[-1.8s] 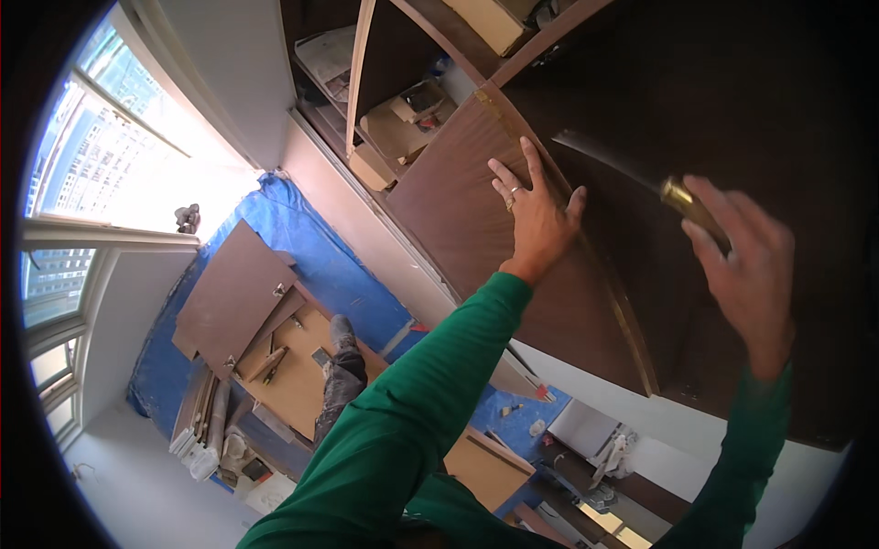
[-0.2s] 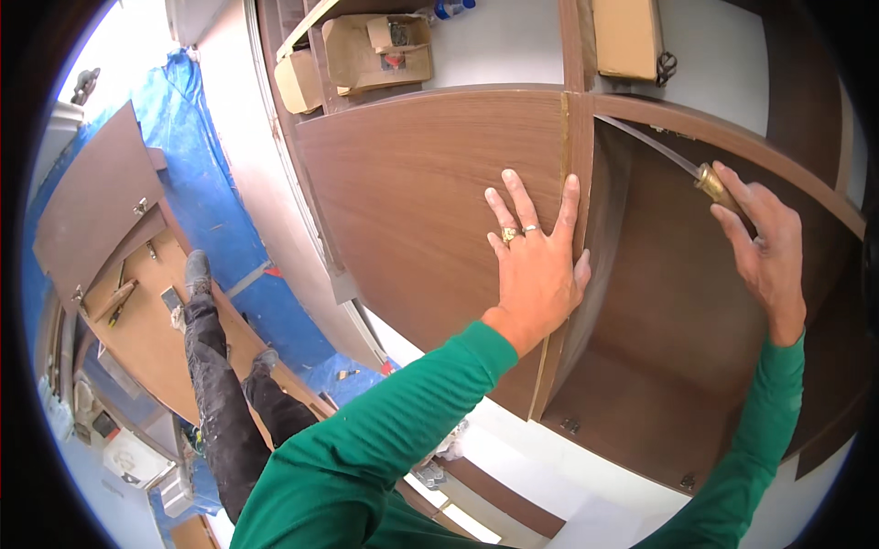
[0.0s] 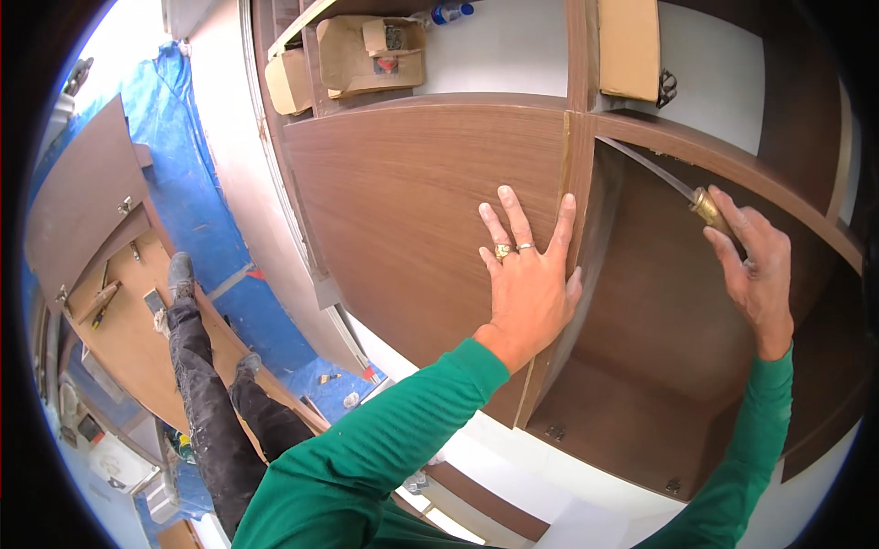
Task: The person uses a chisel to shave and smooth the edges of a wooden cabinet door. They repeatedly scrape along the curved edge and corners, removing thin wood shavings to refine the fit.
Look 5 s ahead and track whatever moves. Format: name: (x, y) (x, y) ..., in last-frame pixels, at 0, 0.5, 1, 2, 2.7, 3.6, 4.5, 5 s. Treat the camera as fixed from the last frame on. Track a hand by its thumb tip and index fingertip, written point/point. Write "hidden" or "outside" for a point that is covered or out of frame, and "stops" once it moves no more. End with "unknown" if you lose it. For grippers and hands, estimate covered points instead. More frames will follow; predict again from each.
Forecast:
chisel with brass ferrule and wooden handle: (696, 199) (696, 200) (690, 206) (570, 293) (580, 272) (577, 268) (574, 256) (575, 261)
left hand: (568, 275)/(561, 197) (567, 278)/(560, 201) (565, 278)/(557, 199) (580, 256)/(548, 216) (570, 198)/(556, 205) (566, 186)/(554, 196) (565, 177)/(549, 180) (567, 180)/(557, 186)
right hand: (713, 233)/(714, 185) (710, 233)/(712, 186) (707, 243)/(712, 193) (559, 328)/(575, 309) (592, 319)/(606, 299) (592, 316)/(605, 303) (589, 307)/(600, 292) (587, 304)/(603, 281)

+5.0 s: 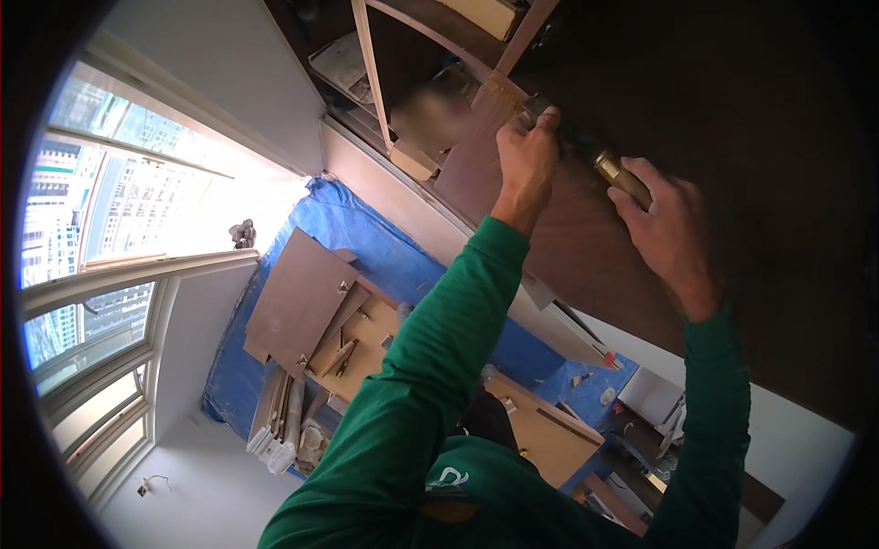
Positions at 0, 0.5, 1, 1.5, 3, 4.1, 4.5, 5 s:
chisel with brass ferrule and wooden handle: (599, 161) (593, 159) (589, 159) (588, 160) (584, 158) (580, 152) stops
left hand: (552, 108)/(556, 116) (549, 104)/(555, 118) (545, 101)/(548, 119) (544, 102)/(548, 121) (540, 98)/(546, 121) (539, 94)/(543, 114) (536, 93)/(542, 116) (532, 89)/(539, 112)
right hand: (616, 189)/(625, 161) (610, 193)/(622, 170) (604, 188)/(617, 168) (603, 189)/(615, 168) (595, 186)/(608, 168) (589, 184)/(603, 167) (590, 181)/(603, 160) (588, 177)/(601, 158)

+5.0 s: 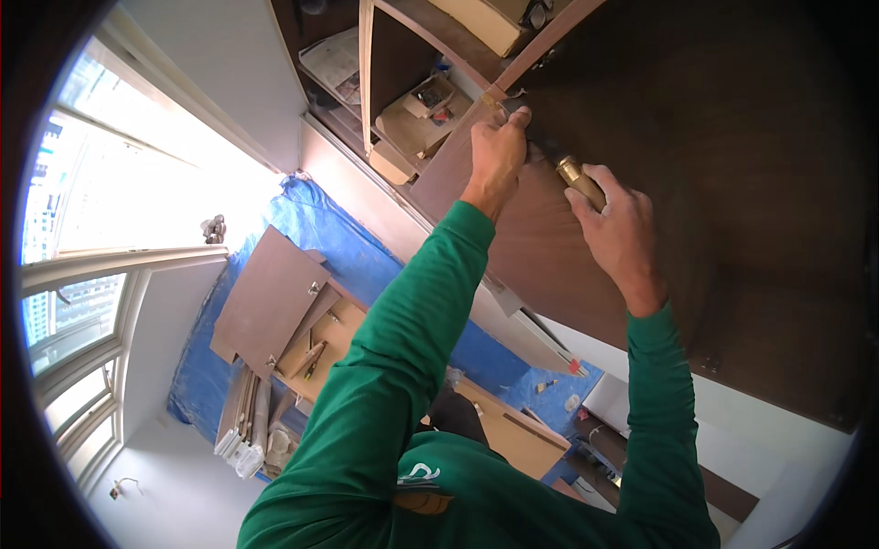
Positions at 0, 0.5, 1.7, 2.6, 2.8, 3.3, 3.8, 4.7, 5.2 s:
chisel with brass ferrule and wooden handle: (563, 163) (558, 160) (563, 155) (478, 404) (465, 408) (492, 407) (481, 406) (471, 406) (467, 409)
left hand: (524, 106)/(529, 127) (521, 103)/(527, 123) (518, 99)/(523, 106) (479, 92)/(521, 73) (470, 93)/(499, 86) (477, 93)/(476, 89) (455, 86)/(460, 79) (498, 201)/(530, 160) (490, 142)/(523, 106)
right hand: (572, 192)/(585, 174) (572, 190)/(583, 170) (575, 183)/(586, 167) (481, 421)/(487, 405) (468, 424)/(472, 411) (489, 415)/(494, 411) (479, 419)/(485, 412) (470, 419)/(476, 411) (463, 420)/(470, 413)

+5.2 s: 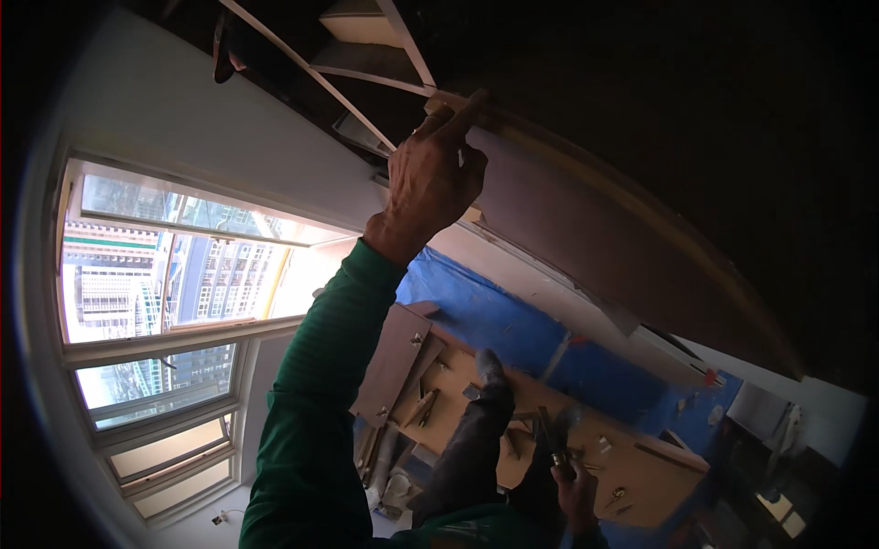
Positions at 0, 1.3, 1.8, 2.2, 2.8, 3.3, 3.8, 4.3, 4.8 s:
chisel with brass ferrule and wooden handle: (559, 456) (608, 501) (629, 498) (624, 495) (602, 483) (583, 480) (664, 504) (788, 482) (843, 401)
left hand: (462, 151)/(476, 93) (792, 361)/(802, 354) (779, 326)/(779, 312) (727, 269)/(724, 254) (575, 421)/(580, 407) (585, 438)/(585, 436) (697, 472)/(694, 454) (788, 439)/(794, 434) (820, 376)/(825, 373)
right hand: (551, 469)/(564, 459) (601, 508)/(604, 506) (623, 506)/(624, 504) (619, 503)/(614, 505) (596, 494)/(597, 491) (573, 489)/(582, 479) (648, 515)/(652, 500) (778, 508)/(798, 493) unknown

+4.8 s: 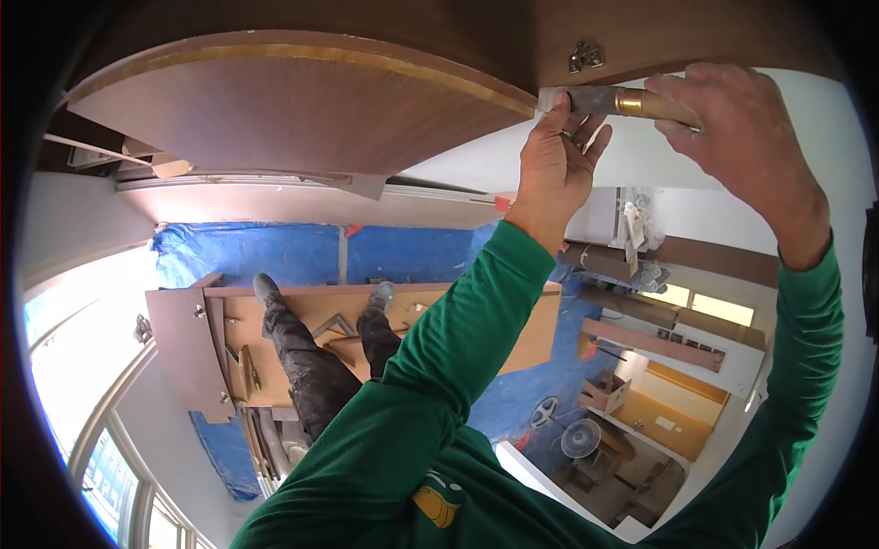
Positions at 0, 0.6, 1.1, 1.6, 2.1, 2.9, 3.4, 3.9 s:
chisel with brass ferrule and wooden handle: (618, 102) (618, 101) (637, 141) (622, 107) (617, 103) (617, 99) (659, 151) (436, 252)
left hand: (558, 97)/(570, 95) (556, 102)/(576, 99) (562, 118)/(572, 119) (562, 98)/(571, 100) (558, 95)/(567, 99) (553, 91)/(563, 94) (575, 100)/(579, 106) (442, 184)/(427, 169)
right hand: (676, 115)/(667, 86) (672, 117)/(674, 94) (688, 180)/(682, 139) (675, 134)/(658, 92) (672, 129)/(653, 86) (665, 115)/(647, 77) (708, 206)/(714, 159) (443, 254)/(427, 262)

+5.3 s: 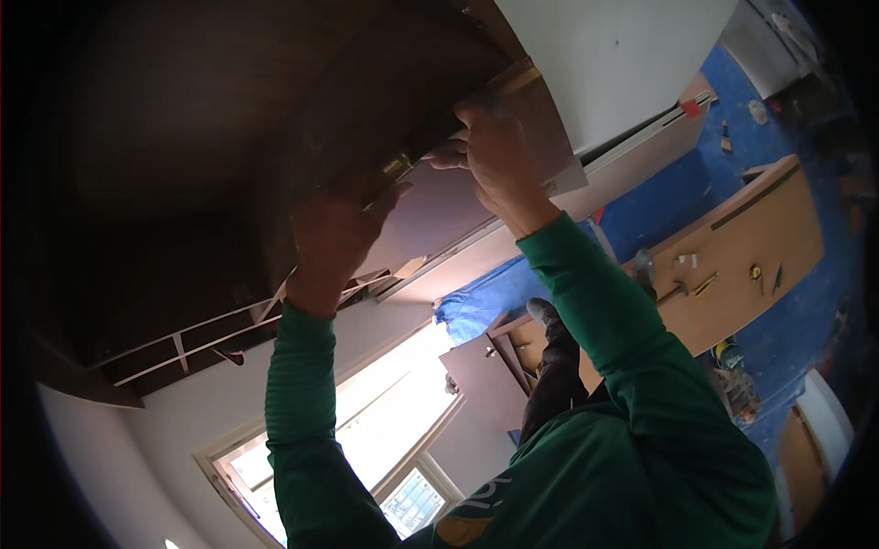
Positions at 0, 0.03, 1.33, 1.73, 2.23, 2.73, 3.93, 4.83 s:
chisel with brass ferrule and wooden handle: (405, 162) (401, 157) (428, 157) (418, 147) (438, 151) (427, 146) (444, 153) (449, 163)
left hand: (401, 197)/(380, 167) (395, 188)/(375, 160) (431, 187)/(399, 164) (414, 176)/(385, 169) (442, 180)/(405, 163) (425, 175)/(397, 162) (443, 185)/(411, 160) (452, 194)/(416, 168)
right hand: (461, 103)/(446, 118) (457, 102)/(442, 118) (458, 91)/(449, 105) (463, 89)/(451, 106) (464, 86)/(458, 105) (472, 88)/(464, 106) (475, 89)/(469, 102) (479, 98)/(471, 109)

